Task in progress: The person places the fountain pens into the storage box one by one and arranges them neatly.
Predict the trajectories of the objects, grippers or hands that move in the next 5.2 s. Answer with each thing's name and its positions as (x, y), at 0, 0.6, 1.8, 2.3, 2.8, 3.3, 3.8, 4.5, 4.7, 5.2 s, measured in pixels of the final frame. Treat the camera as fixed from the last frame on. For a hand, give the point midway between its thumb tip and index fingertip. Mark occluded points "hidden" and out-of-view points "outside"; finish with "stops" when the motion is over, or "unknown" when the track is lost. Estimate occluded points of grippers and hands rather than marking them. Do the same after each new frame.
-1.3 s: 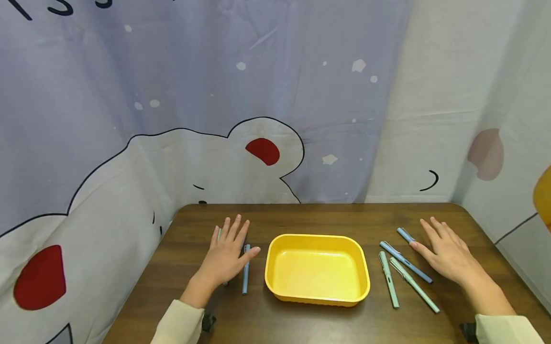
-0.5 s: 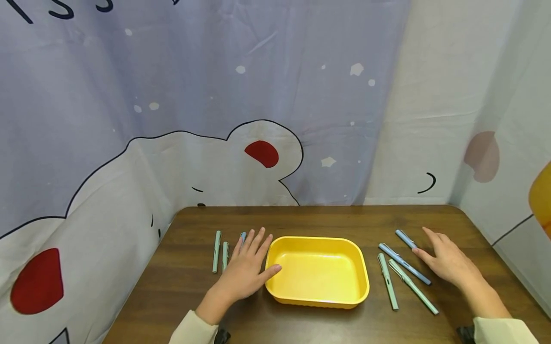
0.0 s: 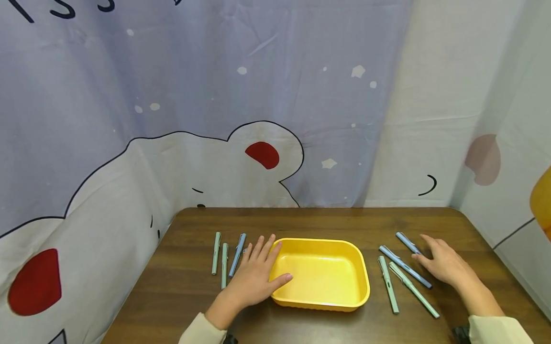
light blue fountain pen: (416, 250) (416, 250) (415, 251) (413, 250) (410, 250) (399, 251) (384, 253) (367, 256) (362, 257) (349, 260)
left hand: (283, 256) (293, 264) unknown
right hand: (411, 243) (407, 246) (409, 248) (403, 243) (401, 243) (391, 242) (377, 242) (361, 243) (355, 243) (342, 245)

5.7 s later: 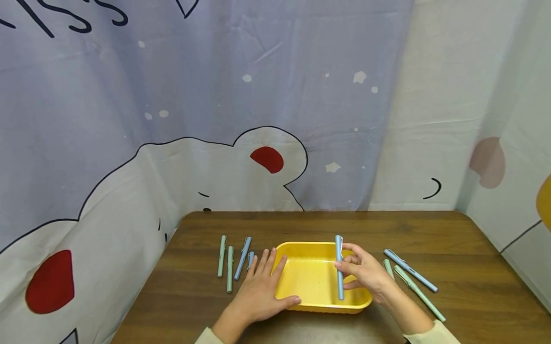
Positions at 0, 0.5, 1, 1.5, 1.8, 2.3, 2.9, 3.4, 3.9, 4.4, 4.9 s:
light blue fountain pen: (340, 268) (326, 272) (315, 273) (305, 273) (300, 274) (293, 274) stops
right hand: (332, 251) (318, 257) (308, 258) (298, 263) (293, 265) (287, 270) (286, 272) (288, 272) (292, 274) (304, 268) (324, 263)

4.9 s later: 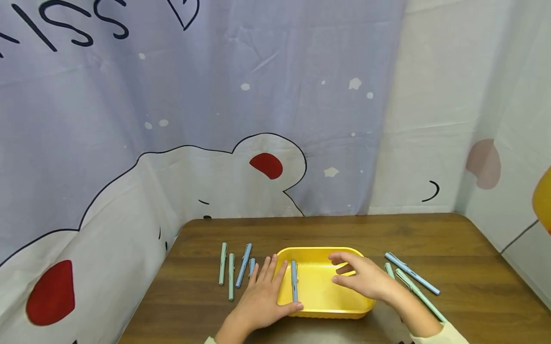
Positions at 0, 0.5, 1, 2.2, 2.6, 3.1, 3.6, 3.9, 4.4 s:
light blue fountain pen: (412, 273) (412, 273) (412, 273) (412, 273) (412, 273) (412, 275) (412, 266) (414, 264) (406, 262)
right hand: (325, 267) (362, 263) (387, 267) (401, 267) (399, 266) (399, 271) (401, 261) (401, 257) (395, 252)

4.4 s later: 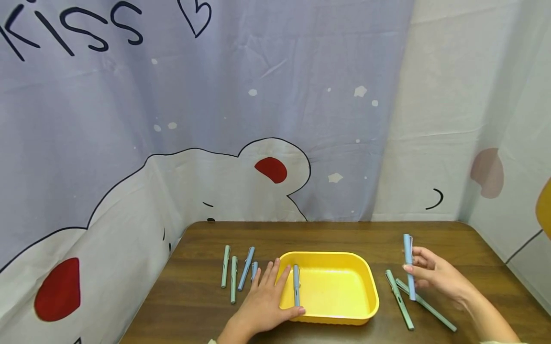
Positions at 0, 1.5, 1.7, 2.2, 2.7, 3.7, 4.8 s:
light blue fountain pen: (410, 268) (359, 271) (354, 271) (342, 277) (332, 281) (317, 284) (308, 286)
right hand: (398, 258) (354, 256) (349, 256) (336, 260) (324, 264) (311, 271) (303, 278)

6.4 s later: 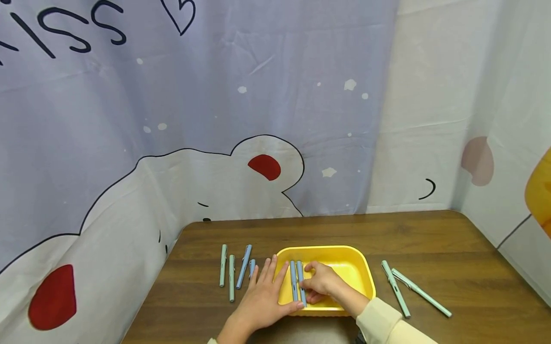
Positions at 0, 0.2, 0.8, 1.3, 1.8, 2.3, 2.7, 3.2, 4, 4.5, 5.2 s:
right hand: (299, 276) (301, 275) (311, 271) (331, 269) (359, 275) (382, 280) (392, 284) (400, 282) (400, 283) stops

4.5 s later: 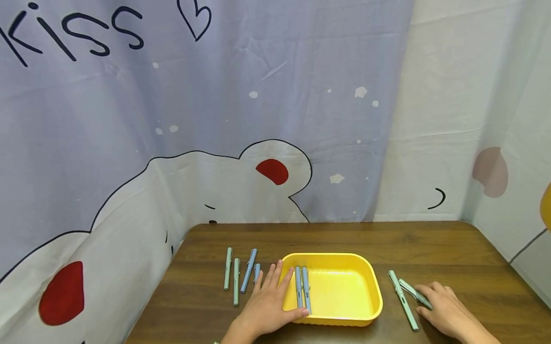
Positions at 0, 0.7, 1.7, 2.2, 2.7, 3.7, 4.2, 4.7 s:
mint green fountain pen: (429, 305) (428, 308) (417, 295) (413, 291) (402, 289) (368, 285) (356, 284) (345, 283)
right hand: (408, 296) (411, 296) (403, 281) (398, 275) (390, 274) (360, 269) (349, 267) (338, 266)

